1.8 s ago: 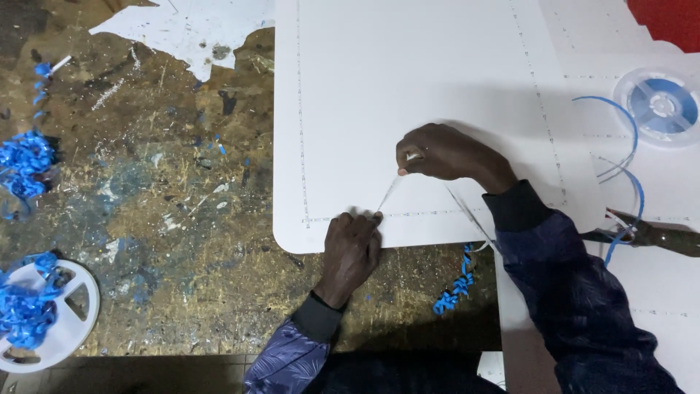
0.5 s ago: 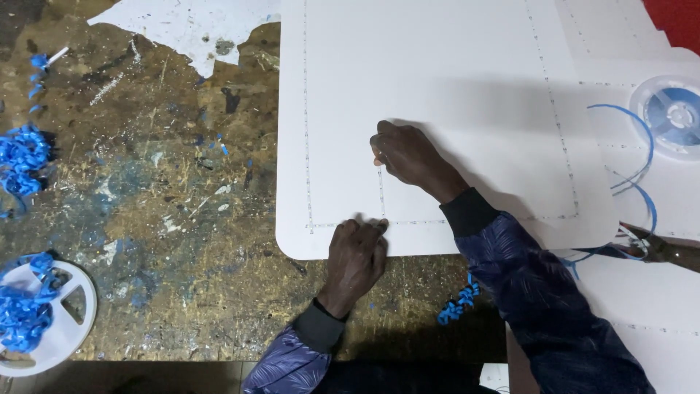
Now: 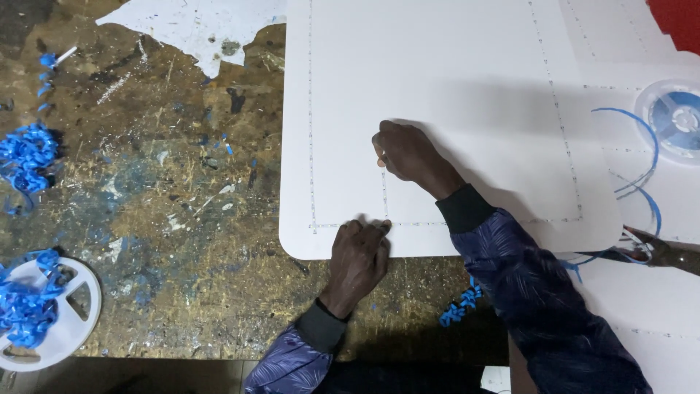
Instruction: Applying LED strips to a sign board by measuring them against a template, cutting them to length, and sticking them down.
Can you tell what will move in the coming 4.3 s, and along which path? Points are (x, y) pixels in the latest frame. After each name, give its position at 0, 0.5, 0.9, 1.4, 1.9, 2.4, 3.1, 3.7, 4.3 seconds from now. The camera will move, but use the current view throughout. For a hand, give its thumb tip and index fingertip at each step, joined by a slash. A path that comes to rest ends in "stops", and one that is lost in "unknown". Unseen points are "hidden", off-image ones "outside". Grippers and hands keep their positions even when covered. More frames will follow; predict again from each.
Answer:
LED strip: (384, 177) (384, 159) (384, 158) (388, 164) (403, 168) (389, 159) (441, 119) stops
left hand: (384, 238)/(394, 225) (389, 191)/(386, 167) (389, 222)/(390, 198) (393, 241)/(392, 215) (389, 228)/(390, 214) (389, 178)/(382, 150) (480, 262)/(479, 226) stops
right hand: (383, 161)/(382, 154) (383, 157)/(375, 128) (382, 158)/(375, 130) (394, 173)/(387, 142) (430, 186)/(418, 164) (433, 170)/(411, 164) (542, 220)/(493, 191) (526, 226)/(493, 198) (523, 230)/(490, 201)

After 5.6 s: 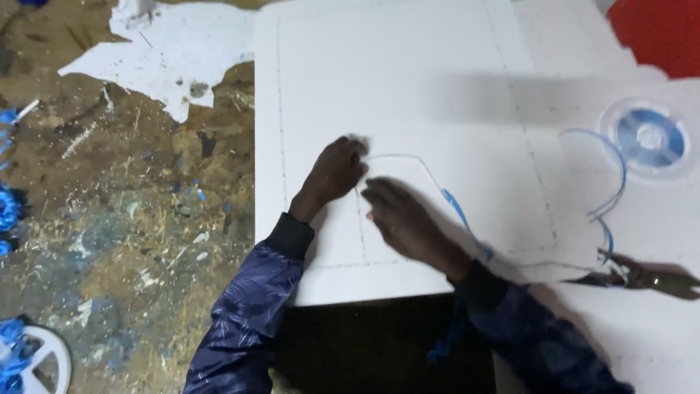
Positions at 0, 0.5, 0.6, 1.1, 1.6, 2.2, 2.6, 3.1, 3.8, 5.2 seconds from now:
LED strip: (383, 156) (379, 155) (378, 156) (382, 153) (388, 154) (419, 176) (416, 161) (376, 144) (368, 134) (362, 135)
curly blue backing tape: (468, 230) (468, 230) (468, 230) (499, 282) (419, 187) (492, 260) (564, 179) (530, 177) stops
left hand: (366, 164)/(366, 150) (360, 155)/(361, 136) (360, 151)/(362, 141) (356, 145)/(357, 143) (356, 141)/(356, 140) (353, 144)/(356, 144) (352, 143)/(355, 138) (359, 136)/(356, 131) (357, 122)/(352, 122) (359, 121)/(356, 124)
right hand: (369, 212)/(361, 191) (364, 231)/(361, 210) (364, 232)/(362, 212) (441, 223)/(435, 207) (424, 194)/(422, 190) (521, 190)/(512, 183) (475, 195)/(490, 159) (356, 227)/(359, 200) stops

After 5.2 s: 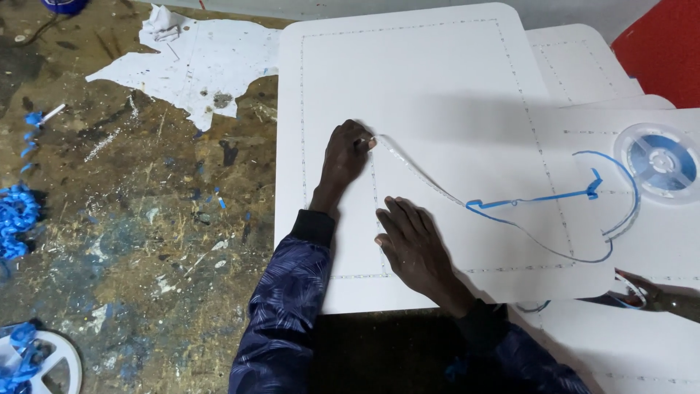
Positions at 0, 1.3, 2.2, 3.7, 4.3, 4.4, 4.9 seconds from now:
white sign board: (421, 140) (421, 140) (423, 157) (308, 182) (310, 166) (326, 162) (377, 179)
LED strip: (396, 153) (407, 151) outside outside (577, 336) outside (405, 372)
left hand: (379, 139)/(374, 142) (377, 141)/(371, 133) (294, 203)/(272, 191) (296, 340)/(300, 321) (353, 317)/(358, 317) (393, 319)/(394, 301) (490, 361)/(503, 322)
right hand: (376, 239)/(378, 212) (394, 231)/(378, 204) (409, 297)/(381, 274) (487, 213)/(480, 188) (563, 238)/(540, 233) (610, 285)/(578, 260) (491, 361)/(460, 332)

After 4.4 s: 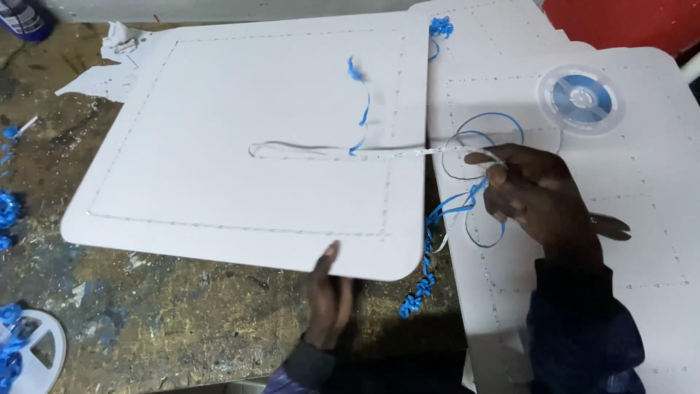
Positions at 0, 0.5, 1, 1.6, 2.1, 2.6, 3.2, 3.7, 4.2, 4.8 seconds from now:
white sign board: (268, 131) (311, 138) (314, 132) (379, 139) (360, 138) stops
LED strip: (350, 151) (294, 252) (264, 206) (313, 214) (276, 183) (286, 167) (307, 169) (322, 177) (331, 169) (310, 179)
curly blue backing tape: (364, 109) (364, 109) (364, 109) (364, 109) (364, 109) (378, 152) (173, 170) stops
left hand: (333, 255)/(338, 244) (410, 270)/(428, 241) (253, 231)/(259, 221) (291, 216)/(298, 216) (246, 204)/(242, 193) (366, 166)/(367, 166) (245, 174)/(231, 141) (313, 180)/(317, 179) (307, 167)/(311, 177) (263, 184)/(259, 191)
right hand: (482, 175)/(462, 163) (411, 270)/(389, 255) (391, 247)/(382, 243) (517, 210)/(509, 204) (469, 268)/(473, 245) (409, 158)/(404, 138) (406, 167)/(399, 149) (405, 168)/(399, 149) (421, 162)/(413, 139) (421, 165)/(407, 147)

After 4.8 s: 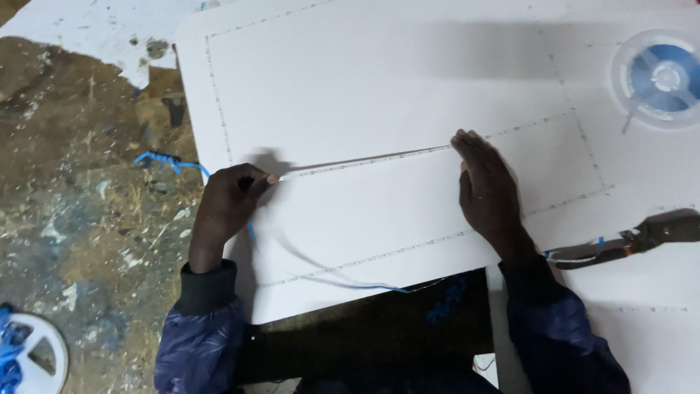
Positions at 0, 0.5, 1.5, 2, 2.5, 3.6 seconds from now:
white sign board: (399, 120) (399, 120) (399, 120) (399, 120) (399, 120) (476, 122)
LED strip: (328, 170) (328, 181) (335, 181) (331, 181) (335, 185) (431, 199)
left hand: (274, 178)/(269, 184) (269, 191)/(266, 198) (272, 197)/(269, 201) (273, 195)/(268, 200) (277, 199)/(262, 194) (403, 251)/(354, 228)
right hand: (467, 166)/(452, 142) (467, 165)/(450, 145) (432, 175)/(440, 143) (341, 218)/(360, 171) (313, 268)/(308, 214) (518, 254)/(493, 221)

